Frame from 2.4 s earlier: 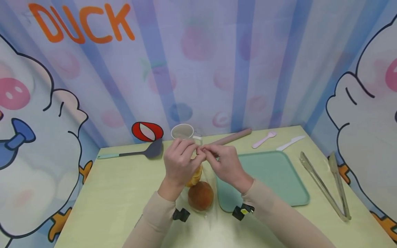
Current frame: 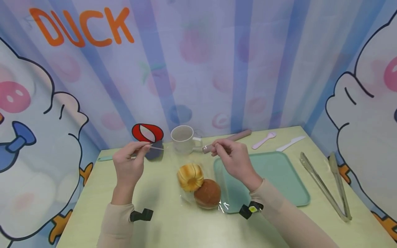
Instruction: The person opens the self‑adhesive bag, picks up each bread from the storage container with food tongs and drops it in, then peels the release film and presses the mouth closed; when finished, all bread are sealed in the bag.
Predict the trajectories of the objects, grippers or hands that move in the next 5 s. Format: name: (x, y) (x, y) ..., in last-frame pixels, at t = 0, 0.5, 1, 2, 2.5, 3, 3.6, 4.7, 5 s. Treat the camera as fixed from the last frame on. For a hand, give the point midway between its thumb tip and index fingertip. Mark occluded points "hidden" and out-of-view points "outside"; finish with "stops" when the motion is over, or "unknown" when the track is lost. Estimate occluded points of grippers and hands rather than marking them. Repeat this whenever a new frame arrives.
clear plastic bag with two breads: (198, 181) (199, 181) (198, 181) (202, 180) (202, 180) (198, 176) (188, 178) (193, 179) (192, 178)
thin release film strip: (157, 148) (146, 150) (136, 153) (122, 170) (115, 179) stops
left hand: (154, 144) (133, 142) (117, 145) (138, 152) (181, 145) (172, 150) (162, 150) (171, 154) (169, 153)
right hand: (212, 144) (213, 143) (213, 143) (210, 145) (212, 145) (220, 141) (214, 143) (210, 149) (211, 149)

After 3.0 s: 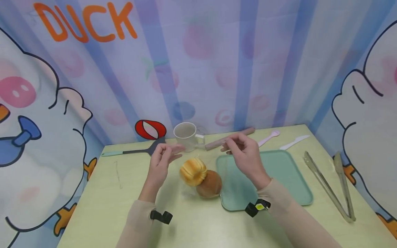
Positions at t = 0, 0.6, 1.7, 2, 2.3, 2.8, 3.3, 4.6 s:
clear plastic bag with two breads: (200, 173) (190, 174) (194, 176) (194, 175) (194, 176) (193, 178) (193, 175) (190, 183)
left hand: (174, 147) (164, 147) (173, 150) (171, 150) (171, 153) (169, 157) (171, 157) (184, 154)
right hand: (223, 139) (216, 140) (212, 146) (214, 146) (217, 148) (220, 153) (219, 151) (189, 158)

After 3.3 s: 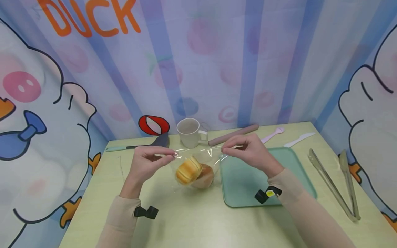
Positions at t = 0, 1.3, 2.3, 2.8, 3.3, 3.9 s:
clear plastic bag with two breads: (195, 171) (193, 179) (190, 175) (191, 174) (194, 181) (198, 185)
left hand: (174, 153) (187, 150) (175, 148) (175, 149) (180, 149) (183, 151)
right hand: (222, 148) (192, 154) (211, 150) (212, 146) (210, 146) (210, 149)

